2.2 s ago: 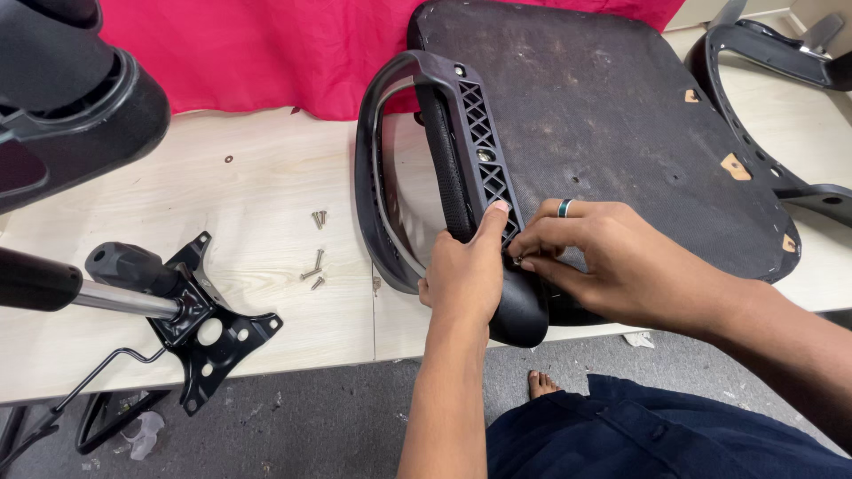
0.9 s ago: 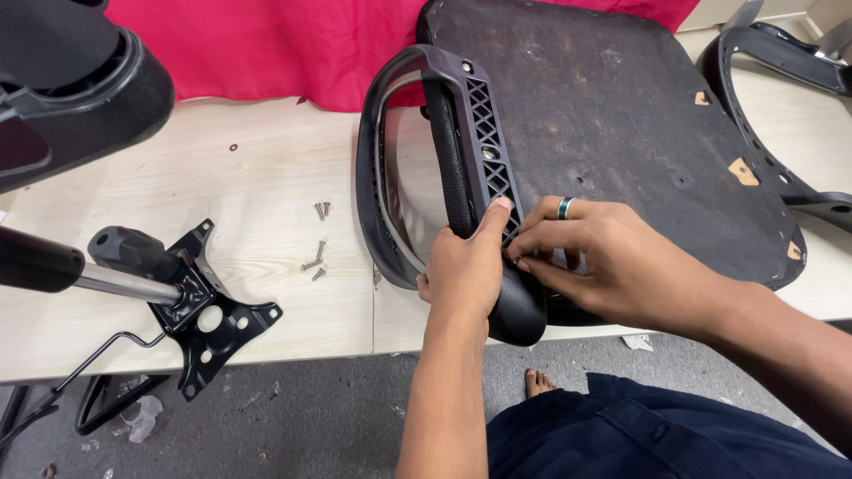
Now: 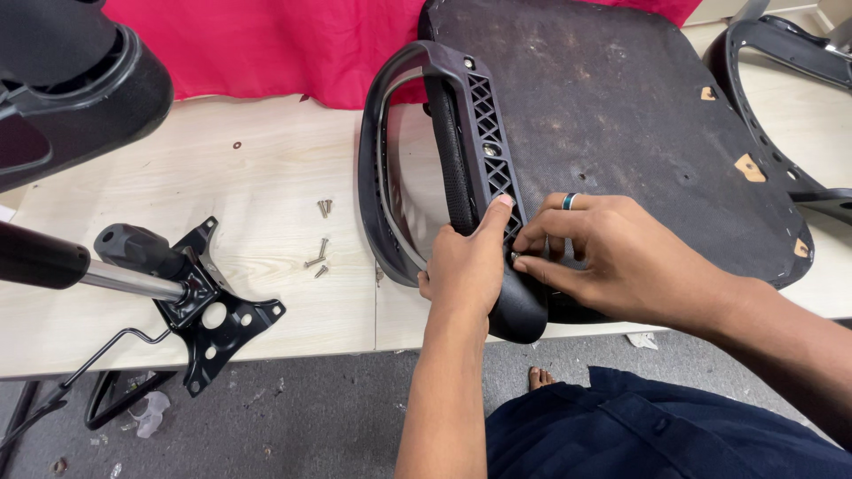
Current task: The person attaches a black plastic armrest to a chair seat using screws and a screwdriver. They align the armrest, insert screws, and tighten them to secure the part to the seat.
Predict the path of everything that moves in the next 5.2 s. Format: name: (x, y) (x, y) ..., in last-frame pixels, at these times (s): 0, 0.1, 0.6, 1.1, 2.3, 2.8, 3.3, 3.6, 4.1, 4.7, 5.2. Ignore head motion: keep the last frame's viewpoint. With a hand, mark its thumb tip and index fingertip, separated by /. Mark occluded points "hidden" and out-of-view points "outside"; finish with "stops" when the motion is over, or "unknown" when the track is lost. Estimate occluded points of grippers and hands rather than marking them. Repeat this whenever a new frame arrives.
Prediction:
right hand: (528, 269)/(514, 247) (525, 266)/(511, 250) (524, 269)/(513, 251) (530, 264)/(521, 246) (521, 277)/(503, 249) (522, 268)/(520, 250) (525, 270)/(522, 248) (526, 269)/(529, 256) (525, 274)/(511, 255) (532, 269)/(523, 253) (527, 266)/(516, 251)

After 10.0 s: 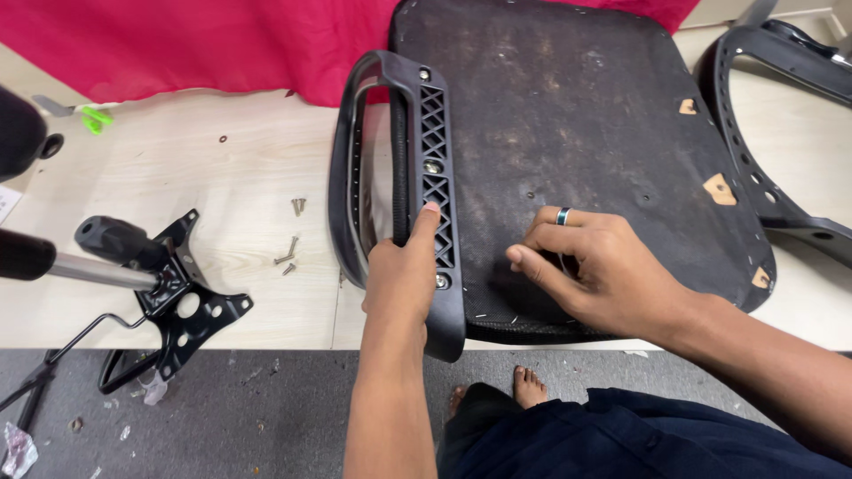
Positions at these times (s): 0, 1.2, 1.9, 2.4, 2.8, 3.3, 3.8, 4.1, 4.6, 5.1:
black plastic armrest with lattice bracket: (419, 162) (408, 176) stops
black chair seat: (566, 169) (535, 152) (535, 175) stops
black-handled screwdriver: (805, 40) (805, 40) (805, 40) (805, 40) (805, 40) (805, 40) (805, 40) (787, 49) (783, 51) (778, 47)
left hand: (436, 210)/(412, 249) (565, 192)/(533, 174) (636, 156)/(594, 181) (715, 170)/(701, 178) (740, 173)/(719, 181) (733, 167)/(701, 190) (708, 180)/(687, 202) (706, 172)/(689, 200) (704, 169)/(691, 201) (698, 168)/(681, 198)
right hand: (513, 261)/(517, 262) (577, 198)/(565, 206) (656, 180)/(641, 167) (808, 131)/(755, 134) outside/(811, 103) (805, 98)/(801, 91) (782, 82)/(796, 61) (776, 78)/(781, 70) (762, 79)/(768, 86) (752, 80)/(760, 92)

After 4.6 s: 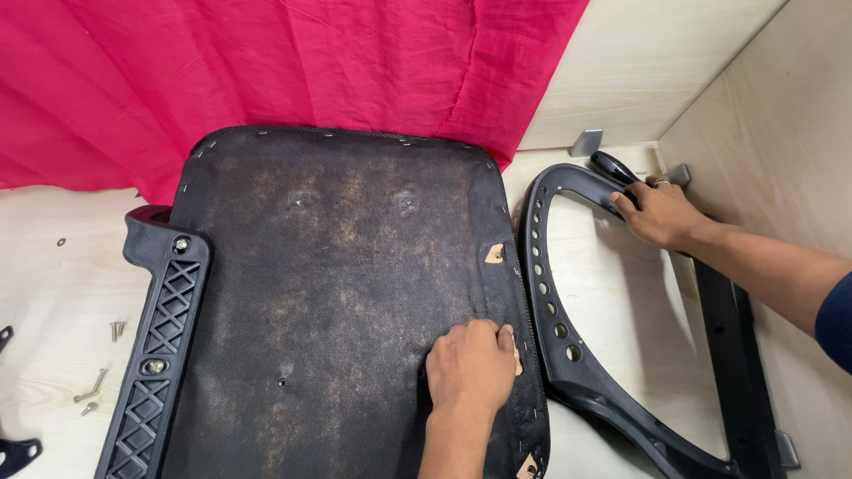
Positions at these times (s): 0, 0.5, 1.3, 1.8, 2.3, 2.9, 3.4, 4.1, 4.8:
black plastic armrest with lattice bracket: (144, 359) (144, 359) (144, 359) (144, 359) (144, 359) (144, 359) (144, 359) (146, 381) (151, 378)
black chair seat: (337, 319) (337, 319) (337, 319) (337, 319) (337, 319) (337, 319) (337, 319) (367, 329) (368, 343)
black-handled screwdriver: (624, 176) (618, 173) (591, 210) (580, 275) (564, 382) (502, 400) (423, 368) (180, 414) outside
left hand: (508, 327)/(500, 358) (505, 324)/(494, 350) (514, 343)/(508, 357) (537, 369)/(527, 377) (572, 420)/(576, 428) (464, 452)/(477, 439) (207, 443)/(226, 409) (133, 412)/(111, 386) (140, 410)/(161, 384)
right hand: (615, 196)/(630, 196) (606, 195)/(621, 203) (615, 225)/(601, 219) (574, 272)/(581, 209) (551, 342)/(564, 260) (520, 343)/(555, 286) (476, 305)/(514, 259) (292, 335)/(347, 277) (153, 369)/(157, 303)

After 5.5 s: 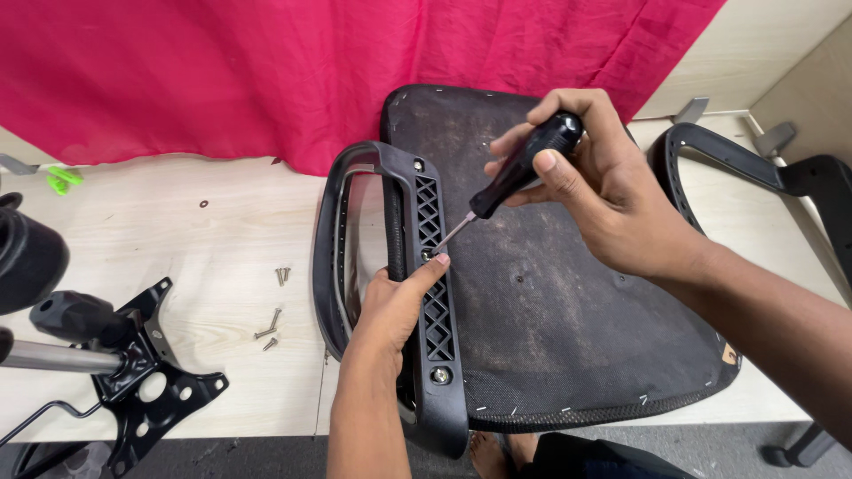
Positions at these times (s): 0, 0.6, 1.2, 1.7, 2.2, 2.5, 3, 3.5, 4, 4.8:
black-handled screwdriver: (497, 193) (498, 187) (495, 195) (481, 205) (479, 204) (475, 192) (485, 182) (474, 182) (455, 175) (467, 166)
right hand: (542, 160)/(535, 122) (526, 184)/(503, 149) (518, 213)/(480, 199) (502, 228)/(477, 205) (509, 224)/(489, 187) (480, 193)/(497, 163) (515, 187)/(524, 165) (498, 179)/(487, 134) (453, 173)/(453, 84) (480, 159)/(478, 75)

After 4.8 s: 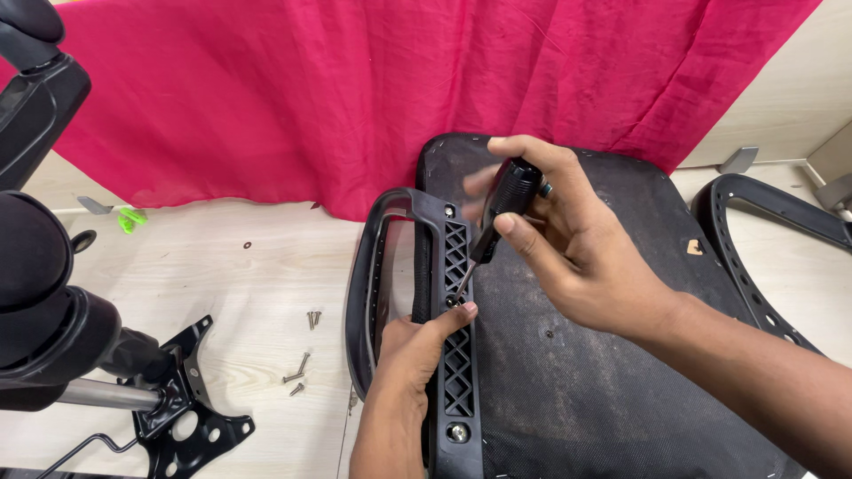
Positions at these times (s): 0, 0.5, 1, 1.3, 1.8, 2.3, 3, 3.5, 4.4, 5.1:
black-handled screwdriver: (490, 237) (513, 239) (511, 249) (507, 247) (512, 242) (508, 244) (509, 250) (508, 251) (534, 266) (526, 268)
right hand: (503, 230)/(501, 152) (552, 210)/(543, 151) (536, 251)/(533, 179) (513, 240)/(522, 178) (531, 243)/(531, 178) (540, 231)/(526, 179) (537, 242)/(527, 182) (543, 231)/(530, 185) (578, 291)/(539, 246) (567, 294)/(516, 249)

